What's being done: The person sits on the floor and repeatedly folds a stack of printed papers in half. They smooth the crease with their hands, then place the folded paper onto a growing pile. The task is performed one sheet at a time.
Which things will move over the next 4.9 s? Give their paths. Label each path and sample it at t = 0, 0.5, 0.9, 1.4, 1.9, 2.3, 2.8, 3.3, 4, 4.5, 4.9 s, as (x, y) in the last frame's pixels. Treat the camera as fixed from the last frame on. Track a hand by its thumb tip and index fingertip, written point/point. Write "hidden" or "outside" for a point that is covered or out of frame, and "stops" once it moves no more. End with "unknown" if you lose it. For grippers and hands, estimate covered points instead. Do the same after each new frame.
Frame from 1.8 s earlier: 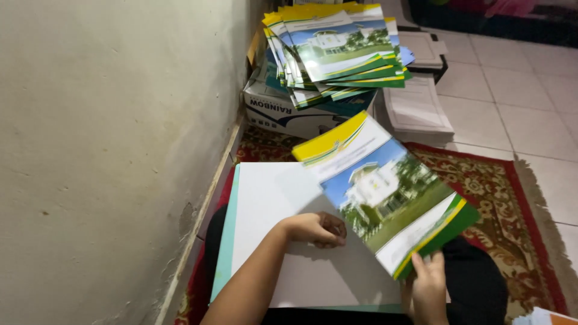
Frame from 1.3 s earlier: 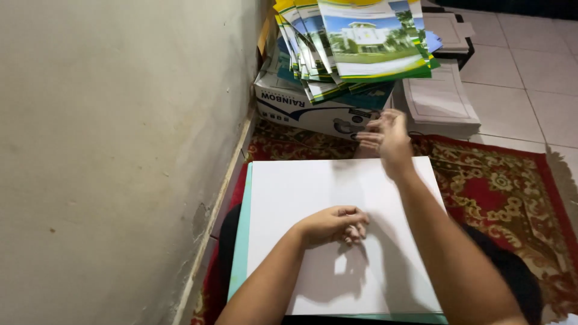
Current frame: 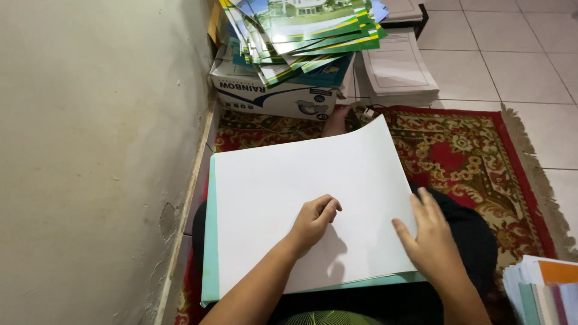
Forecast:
green and yellow printed sheet: (314, 209) (325, 216) (323, 211) (301, 220) (298, 216) (303, 216) stops
left hand: (335, 203)/(339, 215) (333, 204)/(334, 214) (317, 209)/(322, 218) (297, 203)/(290, 186) (312, 168)/(311, 143) (310, 168)/(309, 146) (310, 169)/(311, 145) (307, 162)/(306, 142) (322, 170)/(319, 150) (321, 142)/(310, 125) (321, 145)/(312, 131)
right hand: (395, 224)/(410, 197) (345, 265)/(349, 217) (405, 234)/(395, 200) (340, 245)/(338, 214) (334, 241)/(335, 210) (320, 179)/(320, 156) (324, 183)/(327, 159) (345, 259)/(343, 228) (328, 198)/(332, 173) (345, 251)/(349, 220) (324, 182)/(330, 160)

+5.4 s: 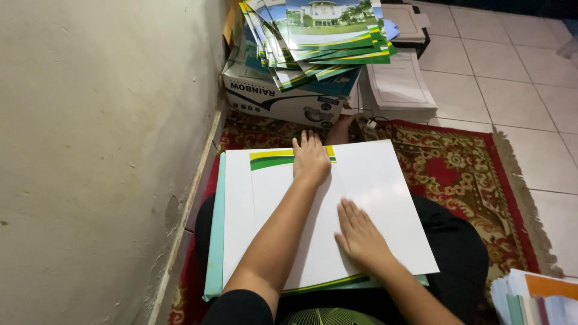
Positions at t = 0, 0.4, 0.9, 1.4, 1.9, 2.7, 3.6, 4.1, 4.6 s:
green and yellow printed sheet: (303, 217) (306, 216) (308, 213) (301, 239) (290, 227) (350, 191) (343, 14) stops
green and yellow printed sheet: (370, 199) (370, 199) (370, 199) (370, 199) (370, 199) (370, 199) (370, 199) (370, 199) (319, 210)
left hand: (323, 146)/(316, 133) (324, 146)/(315, 133) (346, 163)/(341, 142) (342, 309)/(360, 272) (324, 312)/(352, 275) (277, 230)/(279, 224) (301, 95)/(274, 81) (375, 234)/(382, 192) (337, 234)/(338, 214)
right hand: (335, 230)/(338, 205) (331, 203)/(335, 181) (341, 261)/(346, 229) (377, 242)/(370, 222) (392, 241)/(378, 236) (371, 246)/(365, 237) (389, 75)/(401, 60) (378, 187)/(347, 173) (400, 235)/(413, 222)

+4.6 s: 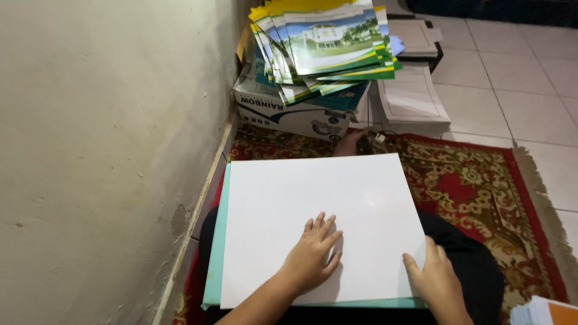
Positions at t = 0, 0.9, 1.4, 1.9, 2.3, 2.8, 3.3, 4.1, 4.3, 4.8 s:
green and yellow printed sheet: (321, 227) (276, 233) (284, 240) (285, 237) (295, 245) stops
left hand: (339, 252)/(340, 232) (241, 234)/(236, 223) (252, 262)/(240, 247) (310, 184)/(309, 166) (303, 176)/(296, 160) (290, 170)/(284, 155) (308, 186)/(302, 167) (307, 178)/(294, 161) (303, 178)/(294, 164) (302, 175)/(293, 161)
right hand: (407, 255)/(421, 242) (341, 270)/(337, 251) (325, 264)/(331, 236) (326, 273)/(332, 244) (306, 201)/(307, 177) (314, 222)/(318, 195) (327, 257)/(332, 227) (325, 257)/(332, 229) (319, 243)/(325, 215) (333, 273)/(333, 242)

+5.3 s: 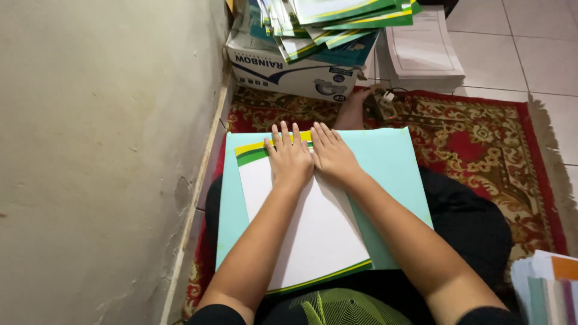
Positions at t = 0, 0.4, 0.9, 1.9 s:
green and yellow printed sheet: (300, 212) (295, 210) (295, 208) (299, 154)
left hand: (304, 140)/(293, 123) (334, 133)/(328, 113) (334, 148)/(324, 125) (326, 230)/(318, 214)
right hand: (312, 156)/(313, 132) (329, 210)/(331, 182) (336, 233)/(338, 202) (337, 257)/(338, 236)

